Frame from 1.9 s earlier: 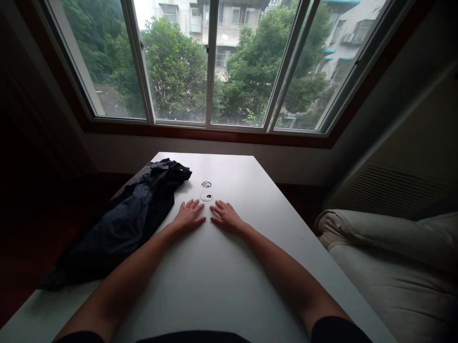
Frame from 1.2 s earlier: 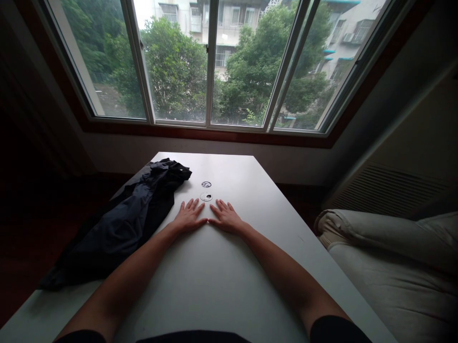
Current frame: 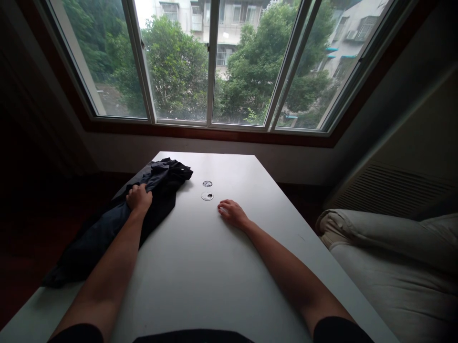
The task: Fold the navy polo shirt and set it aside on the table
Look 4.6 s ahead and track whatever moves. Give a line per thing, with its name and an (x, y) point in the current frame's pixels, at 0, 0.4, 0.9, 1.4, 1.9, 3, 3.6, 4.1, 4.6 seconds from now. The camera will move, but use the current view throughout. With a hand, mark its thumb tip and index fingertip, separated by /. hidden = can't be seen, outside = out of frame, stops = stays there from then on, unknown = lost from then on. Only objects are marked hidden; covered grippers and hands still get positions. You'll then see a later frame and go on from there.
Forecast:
navy polo shirt: (123, 215) (138, 204) (208, 248) (205, 239) (190, 229) (204, 222) (208, 226) (199, 226) (203, 229)
left hand: (150, 191)/(146, 186) (176, 179)/(178, 174) (219, 225)/(222, 223) (188, 208)/(193, 206) (163, 192)/(166, 189) (173, 191)/(174, 189) (177, 200)/(175, 206) (141, 188)/(143, 191) (193, 208)/(194, 201)
right hand: (220, 211)/(218, 209) (220, 211)/(217, 209) (231, 198)/(228, 201) (227, 199)/(228, 198) (229, 209)/(227, 203) (250, 192)/(252, 189) (253, 195)/(256, 201) (262, 194)/(263, 197) (241, 205)/(239, 200)

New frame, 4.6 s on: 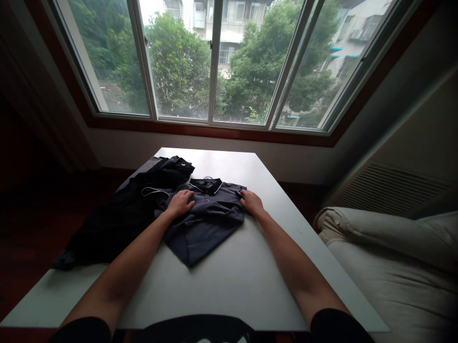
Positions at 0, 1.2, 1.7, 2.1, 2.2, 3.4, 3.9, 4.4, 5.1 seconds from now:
navy polo shirt: (205, 219) (206, 214) (206, 223) (215, 260) (217, 257) (219, 246) stops
left hand: (194, 201)/(196, 194) (220, 233)/(220, 228) (229, 245)/(226, 247) (242, 257)/(239, 255) (224, 253)/(223, 245) (189, 198)/(185, 189) (186, 197)/(189, 195) (181, 195)/(181, 191) (181, 193)/(181, 193)
right hand: (242, 198)/(239, 194) (239, 199)/(238, 195) (239, 198)/(239, 195) (240, 198)/(239, 196) (240, 198)/(239, 195) (252, 193)/(253, 190) (258, 194)/(260, 192) (251, 192)/(254, 194) (243, 196)/(244, 196)

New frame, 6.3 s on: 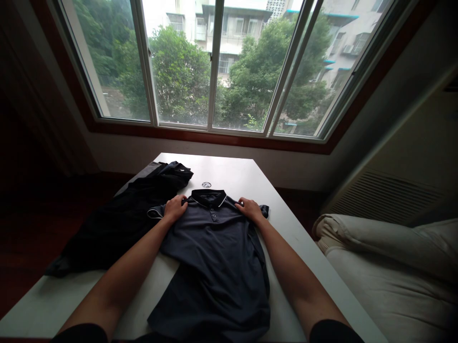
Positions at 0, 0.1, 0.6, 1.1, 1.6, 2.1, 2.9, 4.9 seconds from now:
navy polo shirt: (215, 253) (215, 253) (218, 255) (217, 255) (217, 255) (218, 256) (217, 257) (227, 140)
left hand: (186, 202)/(187, 199) (186, 202)/(186, 200) (182, 202)/(183, 201) (179, 202)/(183, 197) (192, 208)/(197, 204) (192, 205)/(188, 198) (193, 203)/(198, 205) (150, 18)/(136, 27)
right hand: (237, 205)/(239, 204) (238, 206)/(239, 204) (253, 201)/(252, 197) (244, 199)/(248, 199) (236, 202)/(236, 198) (236, 202)/(236, 197) (230, 204)/(232, 197) (307, 44)/(312, 52)

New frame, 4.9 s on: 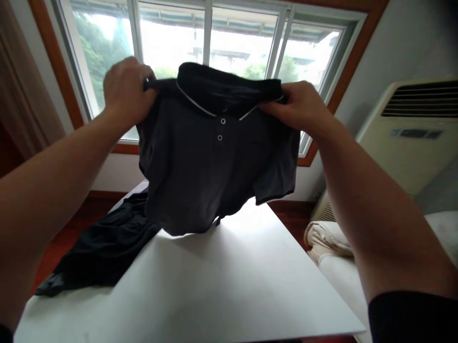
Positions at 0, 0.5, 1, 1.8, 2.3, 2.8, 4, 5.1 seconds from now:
navy polo shirt: (215, 157) (217, 181) (218, 204) (206, 252) (208, 250) (211, 244) stops

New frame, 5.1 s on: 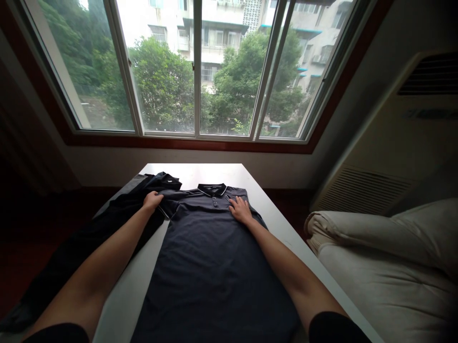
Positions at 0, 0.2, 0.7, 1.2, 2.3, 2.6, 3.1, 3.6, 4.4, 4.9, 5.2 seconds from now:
navy polo shirt: (211, 250) (214, 249) (211, 258) (214, 263) (213, 240) (216, 248) (216, 248) (216, 248) (216, 248) (220, 260) (221, 255)
left hand: (165, 197)/(162, 196) (171, 190)/(167, 188) (180, 194)/(179, 189) (200, 198)/(199, 198) (207, 200)/(204, 194) (212, 242)/(219, 228) (217, 315)/(232, 278) (232, 311)/(246, 280) (198, 229)/(198, 215) (201, 212)/(195, 203) (203, 209)/(196, 200)
right hand: (230, 206)/(230, 200) (217, 210)/(216, 201) (172, 232)/(170, 222) (174, 253)/(170, 243) (231, 197)/(235, 193) (231, 203)/(229, 199) (252, 250)/(246, 235) (290, 293)/(277, 273) (301, 288)/(290, 284) (240, 214)/(244, 204) (240, 210)/(243, 202)

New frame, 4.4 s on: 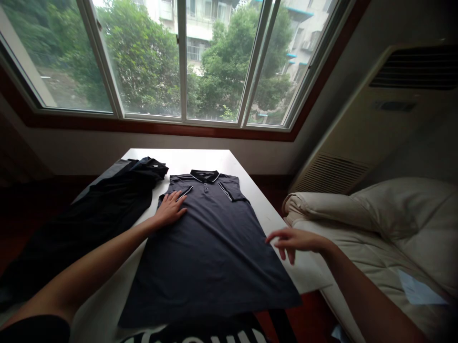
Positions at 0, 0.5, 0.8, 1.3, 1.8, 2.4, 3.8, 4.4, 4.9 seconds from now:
navy polo shirt: (208, 234) (208, 237) (208, 232) (207, 229) (210, 227) (210, 227) (209, 209) (206, 208) (200, 207)
left hand: (186, 209)/(187, 197) (190, 195)/(183, 186) (192, 191)/(185, 183) (191, 189)/(186, 182) (191, 225)/(194, 210) (246, 255)/(254, 237) (271, 253)/(268, 247) (259, 250)/(256, 243) (238, 248)/(237, 244)
right hand: (274, 248)/(267, 247) (227, 195)/(230, 186) (227, 191)/(229, 185) (227, 187)/(228, 182) (242, 205)/(241, 198) (239, 189)/(239, 185) (230, 171)/(230, 172) (228, 171)/(228, 170) (225, 166)/(222, 165)

